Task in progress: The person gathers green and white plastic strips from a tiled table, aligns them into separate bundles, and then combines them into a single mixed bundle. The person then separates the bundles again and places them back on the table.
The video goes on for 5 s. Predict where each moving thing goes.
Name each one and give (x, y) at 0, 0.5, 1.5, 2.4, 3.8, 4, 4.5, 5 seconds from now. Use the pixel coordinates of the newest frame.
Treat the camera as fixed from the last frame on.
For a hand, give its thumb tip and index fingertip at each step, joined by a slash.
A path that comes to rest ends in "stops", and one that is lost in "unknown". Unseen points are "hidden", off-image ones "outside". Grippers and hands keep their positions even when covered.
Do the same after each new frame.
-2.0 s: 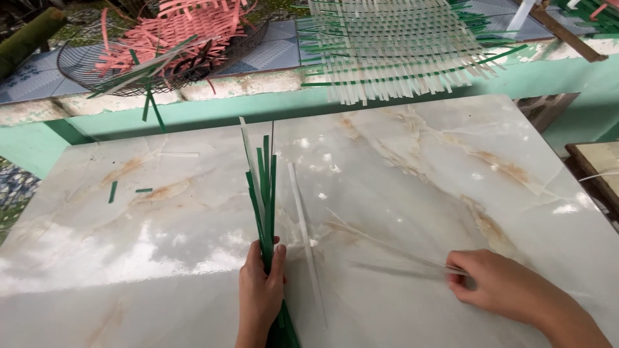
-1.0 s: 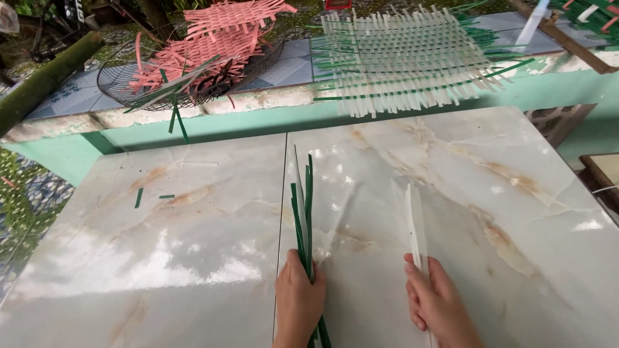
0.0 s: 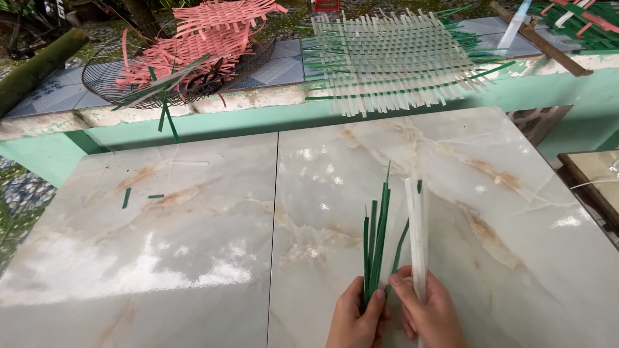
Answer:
bundle of green plastic strips: (373, 266) (381, 267) (339, 266) (331, 213) (320, 250) (350, 220) (343, 189) (333, 184)
bundle of white plastic strips: (419, 266) (412, 264) (433, 268) (430, 272) (432, 266) (430, 252) (398, 186) (385, 176)
left hand: (382, 287)/(378, 302) (391, 295)/(387, 300) (349, 277)/(362, 277) (324, 263)/(326, 284) (336, 264)/(346, 288) (357, 233)/(354, 271) (355, 191)/(353, 219) (358, 188)/(365, 192)
right hand: (392, 275)/(396, 286) (395, 276)/(391, 286) (426, 274)/(411, 257) (423, 280)/(407, 268) (423, 281)/(407, 269) (427, 264)/(406, 271) (390, 185)/(392, 202) (380, 184)/(367, 201)

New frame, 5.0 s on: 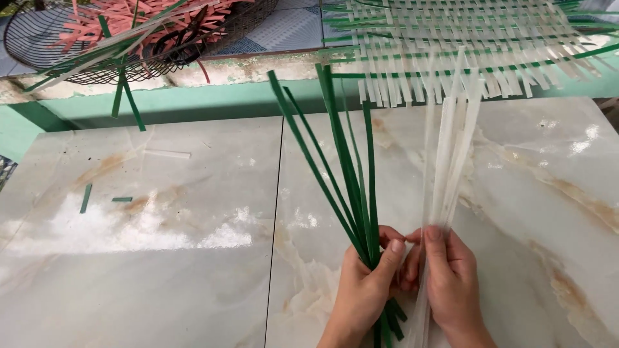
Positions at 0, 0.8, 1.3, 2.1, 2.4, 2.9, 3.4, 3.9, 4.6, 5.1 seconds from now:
bundle of green plastic strips: (360, 222) (363, 227) (364, 220) (385, 220) (366, 220) (371, 223) (366, 224) (369, 225) (370, 226) (365, 229)
bundle of white plastic strips: (437, 213) (419, 223) (417, 226) (429, 232) (425, 231) (422, 229) (420, 235) (416, 230) (404, 231) (396, 233)
left hand: (399, 238)/(407, 239) (400, 237)/(406, 246) (388, 231)/(385, 270) (411, 250)/(415, 224) (393, 234)/(397, 250) (420, 251)/(408, 234) (391, 234)/(402, 228) (414, 248)/(404, 234) (418, 254)/(406, 236) (396, 239)/(397, 242)
right hand: (431, 226)/(405, 244) (439, 235)/(421, 235) (422, 230)/(416, 259) (415, 242)/(410, 220) (426, 231)/(404, 224) (409, 229)/(407, 237) (424, 235)/(401, 231) (413, 232)/(409, 237) (425, 229)/(401, 233) (421, 227)/(411, 249)

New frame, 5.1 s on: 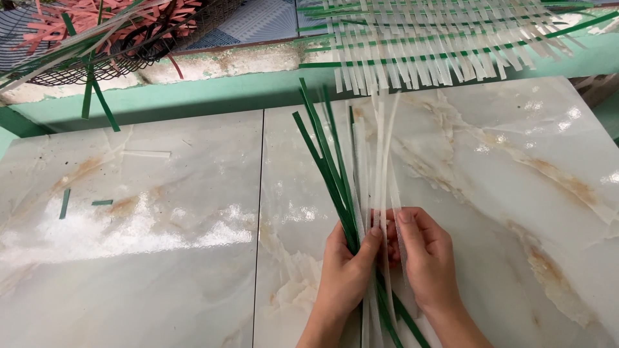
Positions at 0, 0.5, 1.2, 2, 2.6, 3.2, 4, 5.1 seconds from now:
bundle of green plastic strips: (346, 217) (342, 218) (366, 225) (486, 213) (486, 225) (465, 180) (326, 204) (330, 217)
bundle of white plastic strips: (377, 220) (370, 221) (381, 228) (481, 233) (486, 233) (470, 195) (353, 199) (361, 216)
left hand: (376, 226)/(378, 228) (384, 226)/(380, 224) (401, 243)/(390, 296) (378, 235)/(411, 236) (321, 225)/(379, 222) (344, 227)/(393, 217) (354, 215)/(378, 223) (350, 217)/(377, 216)
right hand: (401, 212)/(392, 234) (389, 223)/(378, 218) (399, 225)/(372, 234) (499, 205)/(476, 211) (530, 210)/(503, 212) (400, 219)/(404, 211) (356, 249)/(344, 254) (367, 242)/(349, 242)

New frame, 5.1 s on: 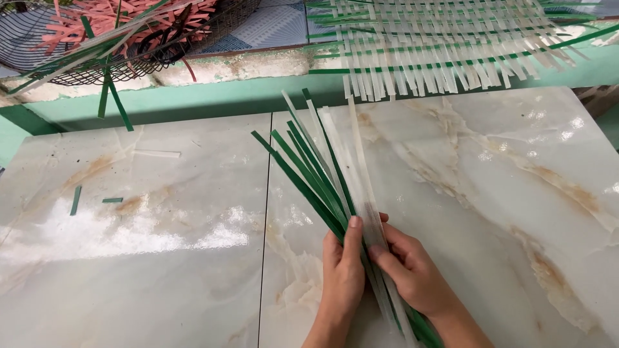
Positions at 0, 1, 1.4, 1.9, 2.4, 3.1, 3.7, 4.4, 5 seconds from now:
bundle of green plastic strips: (337, 217) (341, 222) (339, 223) (342, 222) (367, 226) (354, 265) (350, 316) (313, 299) (306, 281)
bundle of white plastic strips: (368, 217) (387, 222) (383, 223) (387, 224) (407, 218) (410, 269) (417, 320) (396, 307) (379, 308)
left hand: (357, 218)/(383, 218) (364, 215)/(374, 231) (366, 216)/(372, 236) (362, 218)/(380, 226) (392, 232)/(387, 240) (383, 255)/(374, 240) (372, 304)/(370, 312) (328, 255)/(318, 282) (319, 251)/(318, 268)
right hand: (373, 243)/(354, 243) (383, 235)/(361, 223) (378, 238)/(357, 222) (384, 236)/(364, 220) (401, 225)/(400, 248) (403, 253)/(387, 249) (402, 287)/(422, 318) (401, 295)/(413, 262) (419, 308)/(429, 266)

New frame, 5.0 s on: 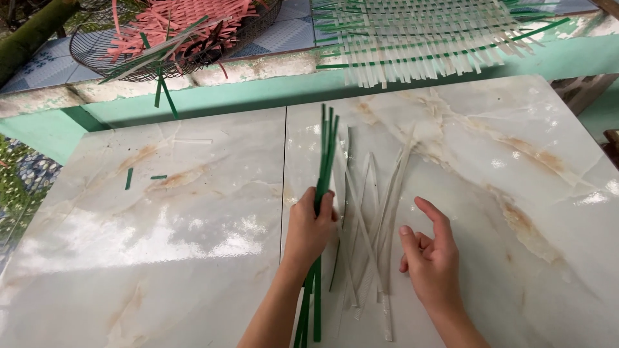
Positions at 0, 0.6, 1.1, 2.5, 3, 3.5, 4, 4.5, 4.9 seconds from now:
bundle of green plastic strips: (317, 217) (313, 217) (327, 218) (253, 229) (269, 225) (269, 225) (268, 220) (271, 222) (272, 226)
left hand: (327, 195)/(326, 210) (325, 217)/(314, 227) (342, 228)/(329, 230) (267, 207)/(260, 204) (243, 288)/(215, 277) outside/(245, 344) (275, 285)/(242, 259) (266, 284)/(263, 279) (247, 286)/(242, 276)
right hand: (404, 230)/(413, 203) (405, 229)/(406, 213) (414, 229)/(412, 213) (377, 245)/(371, 229) (385, 241)/(376, 229) (386, 240)/(377, 234) (368, 247)/(372, 218) (352, 263)/(353, 245) (357, 268)/(362, 271)

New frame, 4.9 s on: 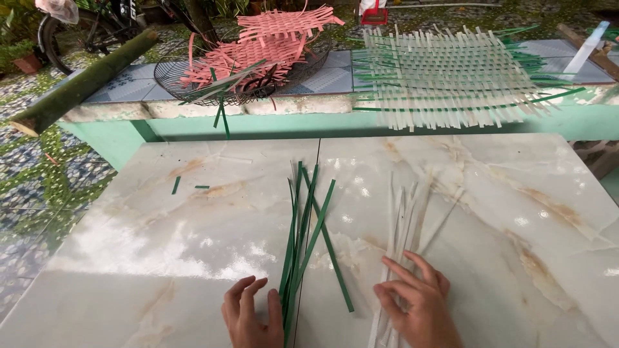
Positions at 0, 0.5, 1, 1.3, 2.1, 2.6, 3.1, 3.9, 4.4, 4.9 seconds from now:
bundle of white plastic strips: (401, 256) (401, 256) (401, 256) (412, 257) (416, 261) (409, 265) (409, 265) (409, 265) (409, 265) (428, 270)
left hand: (276, 293)/(272, 283) (368, 309)/(350, 267) (387, 299)/(376, 275) (411, 303)/(414, 281) (424, 329)/(417, 298) (422, 329)/(422, 294) (424, 342)/(436, 323) (437, 343)/(437, 314) (390, 298)/(375, 268) (439, 288)/(398, 237)
right hand: (378, 290)/(382, 295) (397, 304)/(401, 272) (428, 329)/(431, 291) (424, 290)/(422, 284) (458, 326)/outside (445, 334)/outside (501, 329)/(479, 315) (531, 331)/(516, 308) (452, 315)/(456, 297) (469, 318)/(473, 284)

